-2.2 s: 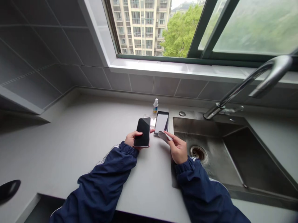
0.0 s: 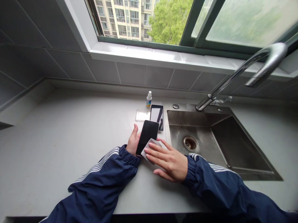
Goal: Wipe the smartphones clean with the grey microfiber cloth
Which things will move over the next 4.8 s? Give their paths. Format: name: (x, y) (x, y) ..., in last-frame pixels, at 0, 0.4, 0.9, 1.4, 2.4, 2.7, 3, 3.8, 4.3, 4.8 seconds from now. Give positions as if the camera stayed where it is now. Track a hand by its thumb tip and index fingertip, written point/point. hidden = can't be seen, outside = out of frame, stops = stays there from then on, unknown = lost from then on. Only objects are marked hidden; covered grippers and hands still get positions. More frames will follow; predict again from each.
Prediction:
pink smartphone: (148, 138) (149, 139) (150, 142) (149, 143) (149, 145) (147, 147) (147, 136) (151, 144) (149, 136) (147, 136)
grey microfiber cloth: (151, 149) (155, 149) (155, 142) (157, 131) (151, 132) (151, 134) (145, 149) (158, 129) (148, 146) (146, 145)
left hand: (136, 125)/(157, 130) (138, 125)/(159, 131) (139, 126)/(159, 132) (140, 126)/(159, 131) (139, 126)/(156, 127) (140, 127)/(157, 127) (132, 125)/(154, 129) (142, 128)/(157, 126) (137, 124)/(155, 126) (134, 125)/(152, 127)
right hand: (156, 169)/(146, 155) (162, 161)/(151, 154) (161, 156)/(150, 148) (163, 142)/(154, 134) (151, 146)/(144, 136) (150, 146)/(145, 134) (144, 166)/(137, 153) (152, 144)/(154, 128) (145, 163)/(140, 152) (143, 158)/(137, 151)

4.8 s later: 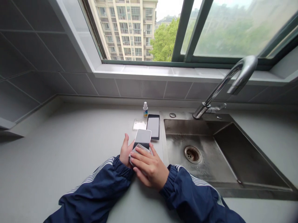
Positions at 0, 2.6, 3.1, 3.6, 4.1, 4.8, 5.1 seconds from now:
pink smartphone: (141, 145) (139, 152) (143, 148) (143, 147) (143, 148) (144, 149) (145, 150)
grey microfiber cloth: (139, 154) (147, 140) (151, 137) (156, 139) stops
left hand: (128, 134)/(147, 136) (144, 139)/(151, 148) (145, 139)/(153, 139) (145, 150)/(152, 134) (143, 151)/(153, 134) (141, 138)/(153, 136) (142, 140)/(152, 134)
right hand: (136, 168)/(129, 160) (146, 158)/(142, 142) (156, 146)/(152, 134) (160, 140)/(156, 132) unknown

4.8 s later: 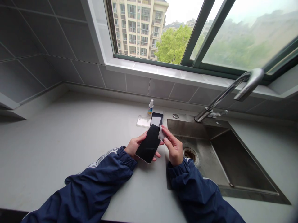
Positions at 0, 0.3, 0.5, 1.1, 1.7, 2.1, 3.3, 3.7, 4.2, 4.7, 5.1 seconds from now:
pink smartphone: (149, 144) (150, 145) (152, 149) (151, 149) (151, 149) (149, 149) hidden (145, 146) (144, 144) (144, 149) (148, 148)
grey microfiber cloth: (162, 134) (163, 135) (164, 136) (164, 137) (161, 133) (161, 132) (143, 146) (155, 132) (147, 141) (156, 136) (163, 138)
left hand: (147, 133)/(158, 133) (149, 135)/(157, 131) (152, 138)/(161, 136) (150, 137)/(160, 136) (147, 132)/(161, 138) (150, 133)/(161, 143) unknown

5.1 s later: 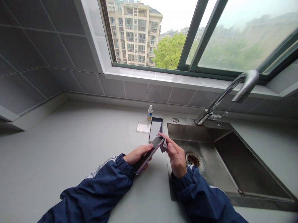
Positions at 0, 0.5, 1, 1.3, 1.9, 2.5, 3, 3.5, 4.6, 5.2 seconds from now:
pink smartphone: (149, 155) (148, 157) (147, 156) (147, 157) (144, 159) (147, 147) (144, 151) (146, 145) (152, 140) (147, 138)
grey microfiber cloth: (163, 144) (163, 143) (162, 143) (161, 143) (159, 138) (140, 159) (144, 158) (150, 146) (167, 137) (167, 140)
left hand: (154, 144)/(151, 153) (153, 145)/(152, 154) (153, 144)/(151, 153) (152, 144)/(151, 153) (152, 142)/(148, 156) (151, 138)/(148, 150) (151, 140)/(154, 149) (144, 140)/(154, 140) (145, 138)/(144, 130) (143, 138)/(146, 135)
right hand: (168, 144)/(162, 135) (171, 145)/(162, 136) (170, 146)/(161, 134) (170, 142)/(160, 133) (159, 161)/(156, 143) (148, 177)/(139, 160) (147, 171)/(141, 153) (151, 162)/(147, 148) (168, 141)/(167, 132) (163, 152)/(166, 136)

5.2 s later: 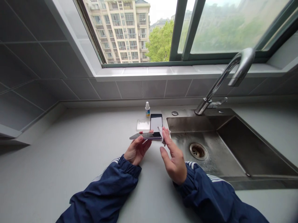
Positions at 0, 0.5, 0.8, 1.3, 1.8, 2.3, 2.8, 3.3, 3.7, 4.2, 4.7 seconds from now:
pink smartphone: (147, 136) (146, 136) (147, 137) (150, 135) (147, 136) (142, 141) (150, 153) (151, 155) (150, 157) (150, 152) (149, 155)
grey microfiber cloth: (165, 135) (163, 135) (164, 135) (167, 143) (159, 153) (158, 161) (156, 139) (156, 137) (152, 141) (147, 149) (155, 139)
left hand: (143, 136)/(145, 133) (142, 135)/(145, 134) (142, 135)/(146, 134) (145, 136)/(146, 131) (132, 131)/(146, 126) (130, 132)/(147, 132) (142, 135)/(159, 137) (145, 135)/(160, 136) (144, 136)/(160, 136) (140, 135)/(159, 139) (139, 134)/(160, 136)
right hand: (163, 148)/(164, 131) (158, 153)/(164, 133) (159, 153)/(165, 134) (164, 141)/(162, 136) (157, 143)/(155, 146) (155, 156)/(155, 154) (154, 153)/(151, 139) (151, 158)/(149, 139) (151, 159)/(147, 141) (150, 170)/(142, 158) (155, 154)/(150, 141)

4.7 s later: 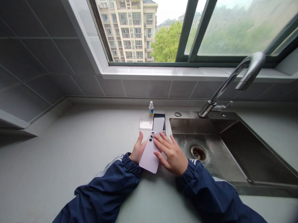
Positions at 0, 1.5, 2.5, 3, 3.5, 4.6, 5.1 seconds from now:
pink smartphone: (151, 153) (152, 145) (154, 159) (147, 144) (151, 147) (154, 153) (153, 154)
grey microfiber cloth: (158, 138) (145, 157) (159, 135) (149, 153) (157, 142) (164, 142) (161, 136)
left hand: (142, 132)/(162, 136) (138, 131)/(162, 139) (147, 135)/(163, 134) (133, 129)/(149, 127) (140, 130)/(153, 127) (147, 136)/(155, 130) (147, 135)/(158, 131)
right hand: (156, 152)/(152, 140) (150, 176)/(140, 164) (156, 154)/(154, 136) (149, 175)/(141, 163) (154, 160)/(147, 148) (165, 144)/(161, 134) (158, 153)/(152, 137)

